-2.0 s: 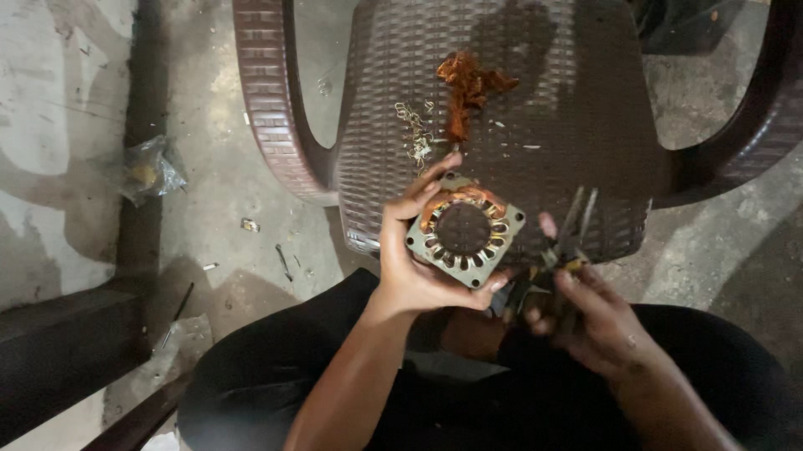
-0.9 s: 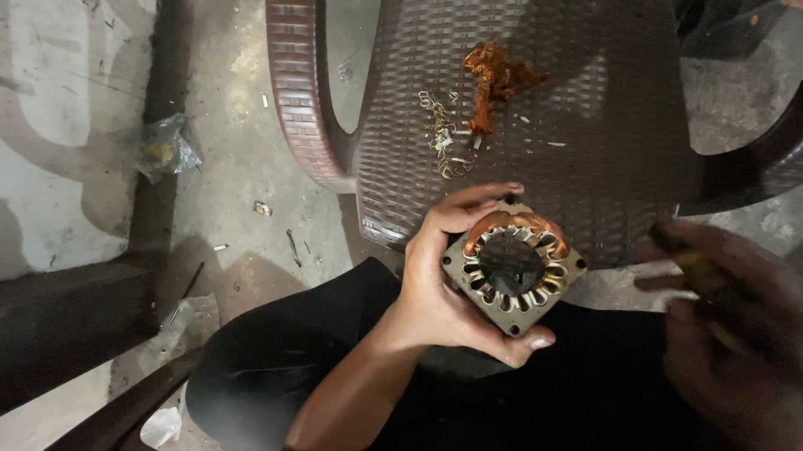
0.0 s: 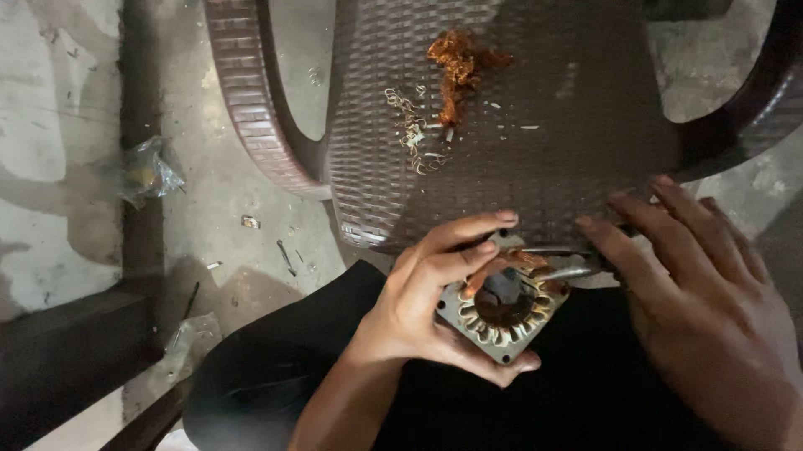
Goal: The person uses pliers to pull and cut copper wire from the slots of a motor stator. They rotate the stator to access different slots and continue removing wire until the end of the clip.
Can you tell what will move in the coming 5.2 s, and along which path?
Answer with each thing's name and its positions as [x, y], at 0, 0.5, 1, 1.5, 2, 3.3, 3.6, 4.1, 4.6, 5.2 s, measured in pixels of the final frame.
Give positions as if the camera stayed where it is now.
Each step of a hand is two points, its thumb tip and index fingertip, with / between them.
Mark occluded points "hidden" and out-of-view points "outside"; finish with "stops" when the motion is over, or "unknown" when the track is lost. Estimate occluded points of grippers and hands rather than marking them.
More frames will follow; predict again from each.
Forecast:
square motor stator with copper windings: [503, 298] [495, 289] [488, 295] [472, 278] [462, 276] [466, 280] [469, 282] [467, 283] [476, 289] [469, 293]
needle-nose pliers with black and yellow handles: [600, 259] [620, 238] [630, 239] [581, 246] [487, 268] [493, 275] [497, 279] [492, 274] [496, 277] [501, 281]
left hand: [529, 379]/[491, 250] [513, 373]/[467, 237] [500, 384]/[452, 239] [502, 362]/[433, 221] [513, 353]/[426, 213] [502, 378]/[432, 222] [505, 375]/[440, 229] [478, 364]/[452, 220] [508, 374]/[451, 225] [493, 387]/[413, 237]
right hand: [632, 284]/[598, 223] [615, 262]/[620, 224] [613, 269]/[612, 239] [583, 282]/[583, 264] [506, 322]/[481, 282] [505, 317]/[486, 276] [512, 327]/[494, 305] [496, 324]/[481, 305] [481, 310]/[469, 281] [491, 308]/[480, 265]

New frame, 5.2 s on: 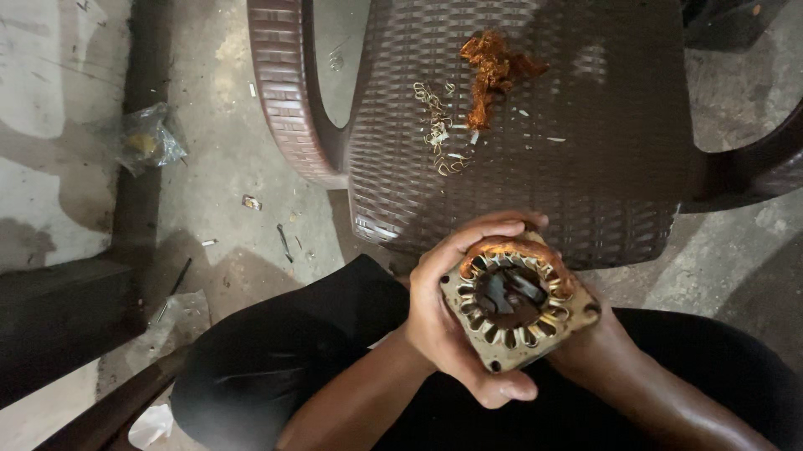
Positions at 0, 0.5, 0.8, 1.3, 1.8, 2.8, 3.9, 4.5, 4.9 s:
square motor stator with copper windings: [516, 301] [494, 282] [500, 290] [489, 293] [495, 300] [499, 292] [513, 319] [499, 295] [502, 305]
needle-nose pliers with black and yellow handles: [521, 288] [502, 285] [513, 276] [677, 270] [594, 275] [581, 266] [613, 288] [608, 274] [618, 281]
left hand: [526, 398]/[468, 237] [528, 376]/[475, 220] [530, 383]/[478, 230] [502, 381]/[470, 233] [520, 393]/[472, 247] [528, 371]/[486, 236] [507, 392]/[519, 257] [509, 368]/[493, 244] [518, 383]/[497, 246]
right hand: [507, 314]/[500, 270] [509, 332]/[492, 299] [531, 326]/[516, 302] [694, 234]/[695, 195] [640, 278]/[645, 222] [654, 275]/[672, 253] [650, 273]/[656, 242] [675, 248]/[688, 218] [653, 311]/[662, 274]

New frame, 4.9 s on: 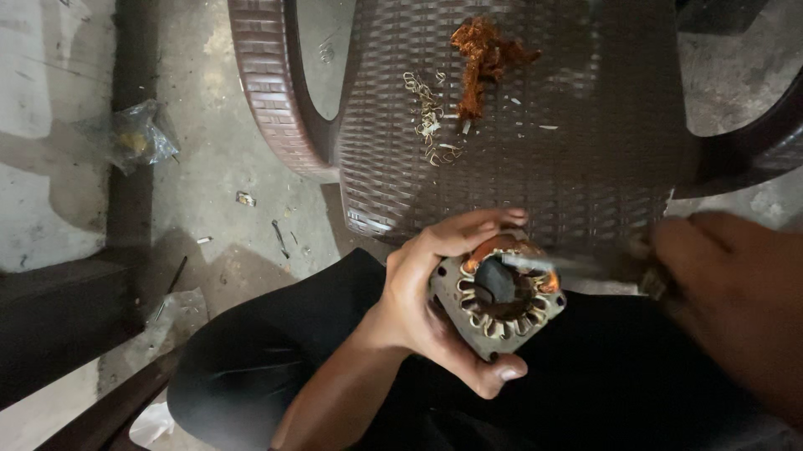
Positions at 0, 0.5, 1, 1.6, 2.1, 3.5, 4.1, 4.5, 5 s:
square motor stator with copper windings: [498, 293] [507, 305] [507, 306] [505, 292] [479, 275] [465, 289] [480, 288] [485, 281] [492, 282]
needle-nose pliers with black and yellow handles: [615, 267] [609, 311] [606, 310] [599, 297] [620, 307] [489, 283] [501, 278] [503, 275] [509, 276]
left hand: [516, 371]/[493, 232] [531, 383]/[499, 250] [536, 374]/[505, 252] [531, 361]/[502, 239] [489, 350]/[469, 220] [480, 393]/[431, 221] [527, 389]/[429, 235] [534, 379]/[438, 229] [532, 374]/[463, 223]
right hand: [650, 296]/[659, 260] [618, 362]/[638, 357] [618, 365]/[649, 375] [589, 330]/[644, 351] [604, 341]/[647, 346] [488, 303]/[472, 244] [502, 298]/[500, 242] [519, 286]/[535, 221] [506, 300]/[488, 247]

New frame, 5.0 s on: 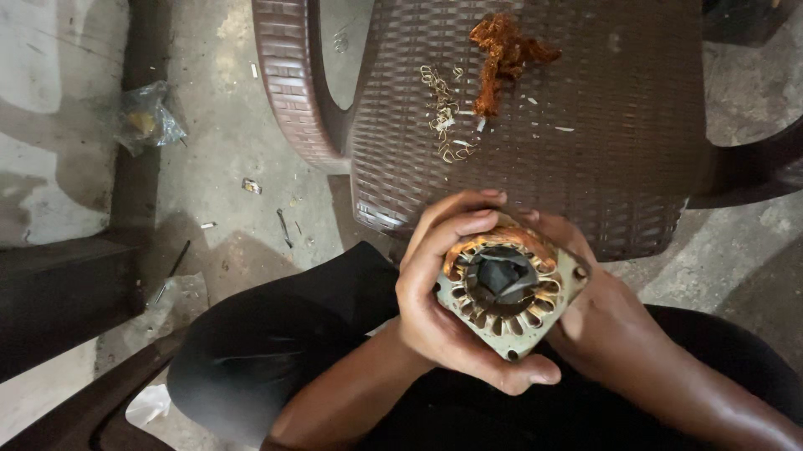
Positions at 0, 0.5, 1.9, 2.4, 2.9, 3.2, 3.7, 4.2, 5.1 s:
square motor stator with copper windings: [509, 284] [515, 287] [504, 265] [528, 273] [524, 267] [518, 263] [498, 265] [516, 278] [519, 277]
needle-nose pliers with black and yellow handles: [521, 279] [505, 270] [631, 260] [590, 298] [580, 292] [571, 285] [619, 279] [591, 296] [600, 284]
left hand: [545, 379]/[483, 223] [551, 369]/[498, 222] [534, 337]/[498, 202] [549, 353]/[484, 194] [555, 343]/[471, 191] [554, 327]/[481, 193] [519, 334]/[484, 213] [549, 356]/[513, 226] [555, 354]/[522, 217]
right hand: [516, 303]/[501, 249] [520, 337]/[501, 291] [642, 303]/[626, 279] [608, 346]/[612, 334] [602, 340]/[616, 346] [584, 342]/[612, 341] [615, 325]/[590, 301] [590, 340]/[591, 326] [623, 348]/[640, 262]

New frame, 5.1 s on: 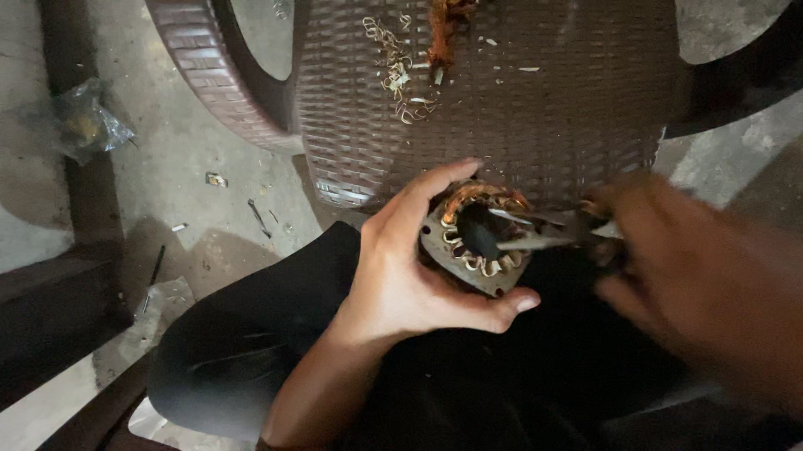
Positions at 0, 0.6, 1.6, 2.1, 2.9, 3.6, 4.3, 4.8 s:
square motor stator with copper windings: [477, 234] [485, 273] [414, 205] [429, 224] [418, 231] [439, 220] [422, 221] [419, 233]
needle-nose pliers with black and yellow handles: [571, 229] [591, 213] [558, 237] [556, 251] [528, 254] [525, 245] [524, 241] [516, 241]
left hand: [524, 310]/[470, 169] [497, 350]/[465, 200] [320, 192]/[421, 136] [417, 255]/[424, 168] [373, 248]/[428, 165] [423, 240]/[444, 163] [352, 202]/[440, 158] [339, 196]/[447, 169]
right hand: [600, 292]/[609, 200] [621, 246]/[615, 172] [573, 287]/[596, 252] [563, 300]/[577, 259] [511, 278]/[504, 239] [502, 286]/[523, 254] [497, 260]/[493, 219] [481, 259]/[476, 228]

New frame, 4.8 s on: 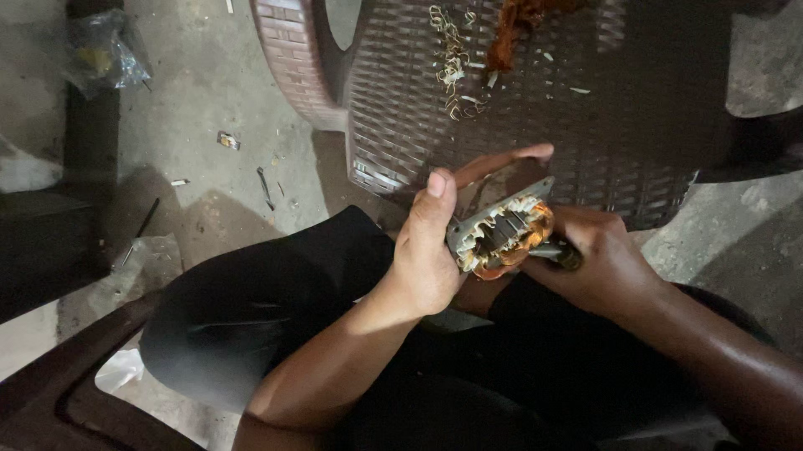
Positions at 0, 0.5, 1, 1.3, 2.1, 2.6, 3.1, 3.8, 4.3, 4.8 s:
square motor stator with copper windings: [499, 225] [514, 234] [509, 243] [509, 242] [515, 222] [508, 225] [519, 217] [527, 219] [514, 223] [511, 226]
needle-nose pliers with black and yellow handles: [561, 253] [570, 258] [579, 249] [582, 251] [574, 252] [579, 261] [593, 233] [588, 243] [574, 243] [575, 250]
left hand: [434, 171]/[532, 167] [455, 193]/[545, 179] [489, 289]/[526, 167] [489, 288]/[519, 162] [474, 236]/[522, 163] [443, 213]/[529, 172] [526, 291]/[512, 151] [534, 300]/[507, 163] [476, 246]/[509, 156] [444, 232]/[514, 158]
right hand: [520, 265]/[521, 233] [534, 261]/[544, 242] [564, 272]/[582, 241] [580, 277]/[587, 217] [552, 270]/[578, 246] [553, 278]/[564, 249] [570, 259]/[598, 231] [575, 270]/[606, 246] [539, 276]/[560, 243] [544, 274]/[542, 233]

